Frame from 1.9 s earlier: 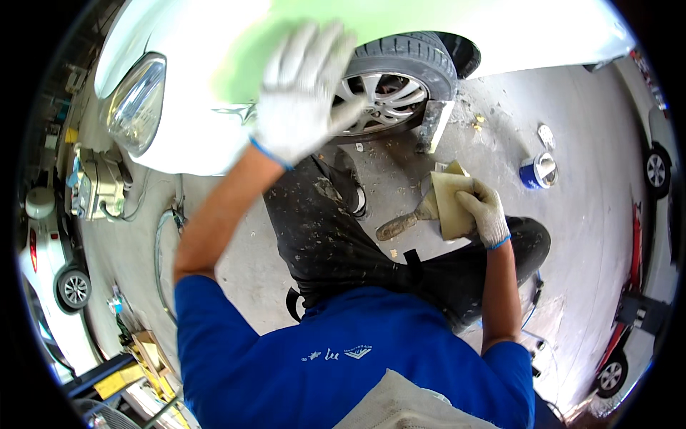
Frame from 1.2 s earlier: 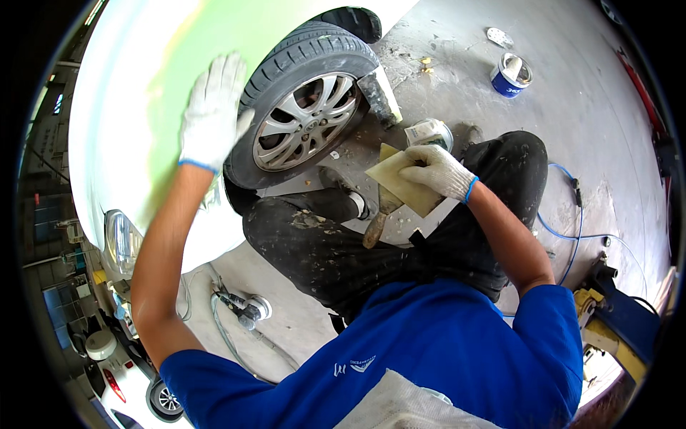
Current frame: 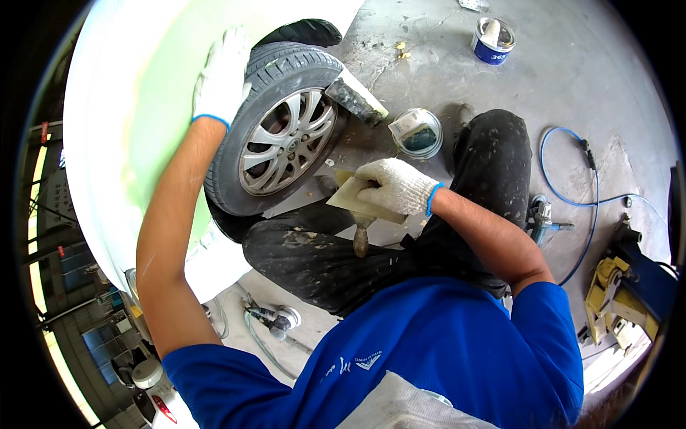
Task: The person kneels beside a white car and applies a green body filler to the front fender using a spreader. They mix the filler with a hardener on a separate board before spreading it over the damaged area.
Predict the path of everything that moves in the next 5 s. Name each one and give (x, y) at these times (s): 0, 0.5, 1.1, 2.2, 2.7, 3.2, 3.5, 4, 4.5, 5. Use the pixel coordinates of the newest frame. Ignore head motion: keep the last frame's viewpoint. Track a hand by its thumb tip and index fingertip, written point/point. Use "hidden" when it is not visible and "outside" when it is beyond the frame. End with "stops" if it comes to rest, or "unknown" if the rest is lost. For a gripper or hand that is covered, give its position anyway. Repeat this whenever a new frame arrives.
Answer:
wide putty knife with wooden handle: (363, 220) (373, 231) (368, 227) (368, 230) (366, 230) (361, 233) (363, 228) (363, 232) (361, 229) (359, 237)
flat rectangular filler spreader: (364, 199) (365, 212) (363, 206) (361, 209) (356, 209) (364, 209) (368, 206) (356, 211) (352, 208) (366, 209)
left hand: (243, 81)/(244, 33) (217, 85)/(201, 41) (236, 96)/(234, 49) (249, 72)/(250, 23) (273, 43)/(276, 2) (216, 163)/(211, 118) (222, 223)/(212, 188) (199, 124)/(180, 79) unknown
right hand: (367, 193)/(359, 183) (374, 209)/(366, 197) (369, 204)/(363, 195) (371, 209)/(367, 200) (367, 212)/(366, 205) (360, 203)/(357, 188) (361, 201)/(358, 184) (365, 209)/(363, 198) (363, 208)/(363, 202) (365, 202)/(364, 191)

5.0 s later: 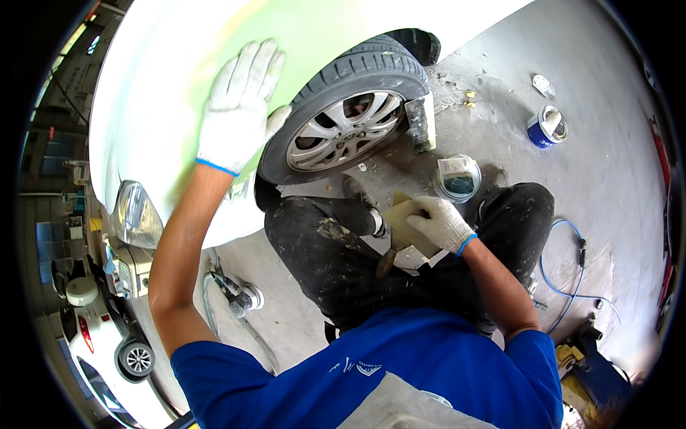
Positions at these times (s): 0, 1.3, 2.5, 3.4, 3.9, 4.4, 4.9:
wide putty knife with wooden handle: (391, 251) (410, 226) (390, 204) (410, 184) (409, 191) (392, 189) (423, 222)
flat rectangular filler spreader: (408, 227) (431, 216) (472, 181) (445, 243) (446, 252) (438, 239) (458, 210)
left hand: (281, 106)/(279, 52) (344, 29)/outside (403, 242)/(405, 243) (417, 213)/(415, 220) (419, 218)/(416, 224) (413, 214)/(409, 221) (414, 240)/(403, 260)
right hand: (412, 221)/(411, 211) (429, 206)/(428, 200) (473, 172)/(469, 163) (445, 231)/(438, 220) (446, 239)/(441, 230) (442, 230)/(438, 218) (460, 214)/(455, 198)

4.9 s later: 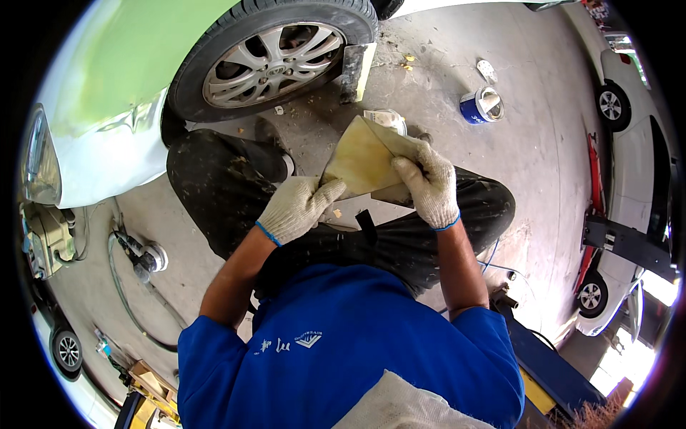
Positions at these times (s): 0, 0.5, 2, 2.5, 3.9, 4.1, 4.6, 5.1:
wide putty knife with wooden handle: (352, 167) (358, 171) (334, 178) (210, 155) (198, 191) (197, 192) (203, 187) (204, 186)
flat rectangular filler spreader: (396, 157) (403, 149) (335, 230) (242, 203) stops
white hardener tube: (384, 118) (384, 118) (384, 118) (380, 118) (313, 131) stops
round metal can lid: (389, 123) (389, 123) (389, 123) (389, 123) (389, 123) (375, 124) (381, 129) (368, 135)
left hand: (340, 186)/(325, 209) (342, 187)/(326, 206) (334, 206)/(321, 217) (210, 181)/(220, 187) (204, 202)/(219, 226) (204, 203)/(220, 233) (209, 200)/(223, 227) (211, 204)/(224, 221)
right hand: (397, 161)/(393, 144) (402, 162)/(398, 141) (345, 125)/(355, 109) (385, 135)/(382, 121) (379, 137)/(388, 126) (384, 128)/(395, 116) (392, 132)/(403, 119) (390, 139)/(399, 131)

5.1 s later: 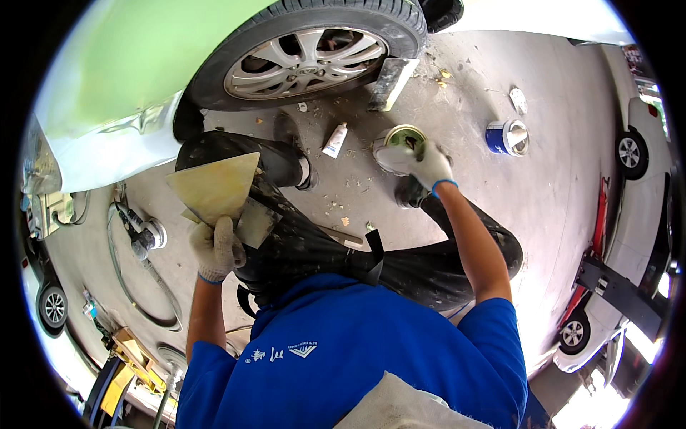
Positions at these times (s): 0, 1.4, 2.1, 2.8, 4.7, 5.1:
wide putty knife with wooden handle: (217, 194) (323, 158) (265, 159) (297, 133) (315, 171) (252, 162)
flat rectangular filler spreader: (252, 222) (347, 197) (312, 202) (334, 181) (342, 199) (443, 158)
round metal can lid: (394, 159) hidden (357, 184) stops
dark green oval pad: hidden (348, 234) (292, 195) hidden hidden hidden
left hand: (223, 217)/(235, 232) (335, 194)/(339, 187) (274, 183)/(293, 191) (307, 168)/(315, 171) (327, 202)/(330, 204) (271, 202)/(276, 219)
right hand: (414, 160)/(424, 152) (361, 233)/(368, 196) (337, 168)/(337, 151) (417, 50)/(450, 23) (350, 188)/(352, 174) (452, 167)/(450, 160)

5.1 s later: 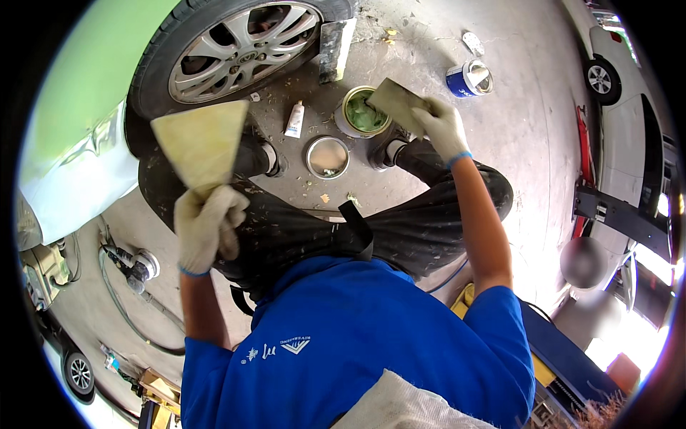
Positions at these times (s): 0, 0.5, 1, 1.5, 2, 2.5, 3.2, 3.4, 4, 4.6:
wide putty knife with wooden handle: (203, 156) (162, 191) (163, 192) (172, 183) (298, 84) (340, 79) (332, 78) (328, 80) (325, 62) (345, 91)
flat rectangular filler spreader: (400, 106) (366, 107) (367, 109) (367, 112) (408, 90) (404, 76) (398, 69) (383, 63) (441, 50) (435, 62)
left hand: (229, 189)/(240, 206) (178, 214)/(191, 231) (177, 215)/(190, 231) (167, 208)/(184, 203) (303, 115)/(289, 108) (353, 126)/(332, 95) (349, 126)/(342, 97) (341, 127)/(334, 107) (350, 112)/(340, 104) (352, 134)/(348, 121)
right hand: (411, 112)/(408, 106) (369, 112)/(368, 108) (360, 119)/(359, 119) (381, 114)/(377, 108) (433, 108)/(426, 97) (449, 142)/(444, 111) (444, 134)/(451, 100) (431, 119)/(436, 93) (440, 101)/(445, 74) (440, 116)/(446, 84)

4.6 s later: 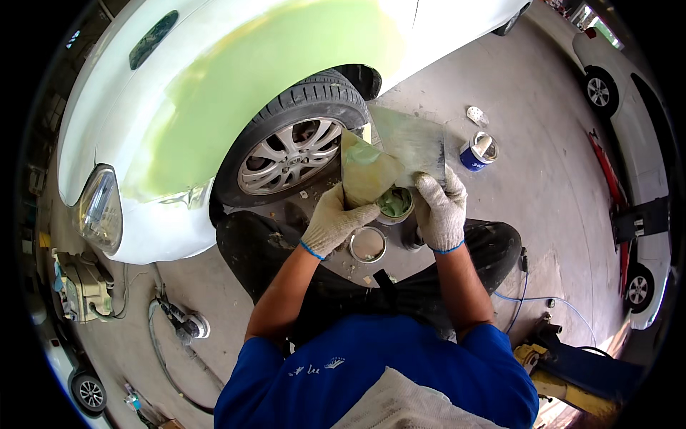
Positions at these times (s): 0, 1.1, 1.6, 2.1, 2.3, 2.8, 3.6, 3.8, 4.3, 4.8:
wide putty knife with wooden handle: (362, 177) (356, 213) (311, 192) (236, 270) (238, 272) (235, 276) (251, 261) (252, 260) (254, 267) (246, 280)
flat rectangular filler spreader: (411, 146) (373, 191) (346, 198) (227, 250) (228, 251) (223, 255) (226, 246) (228, 247) (229, 248) (229, 258)
round metal can lid: (368, 245) (368, 245) (368, 245) (368, 245) (368, 245) (361, 251) (361, 208) (376, 177) (393, 188) (392, 197)
left hand: (369, 205)/(367, 197) (359, 234)/(355, 202) (353, 232)/(347, 219) (259, 277)/(249, 268) (262, 274)/(249, 267) (255, 277)/(239, 270) (270, 268)/(255, 259) (271, 269)/(256, 259) (271, 272)/(255, 262) (267, 281)/(246, 270)
right hand: (421, 181)/(422, 158) (407, 196)/(375, 175) (359, 195)/(349, 188) (375, 246)/(382, 247) (374, 244)/(387, 241) (372, 252)/(376, 253) (376, 211)/(382, 207) (393, 188)/(399, 185) (394, 215)/(396, 209) (395, 208)/(402, 176)

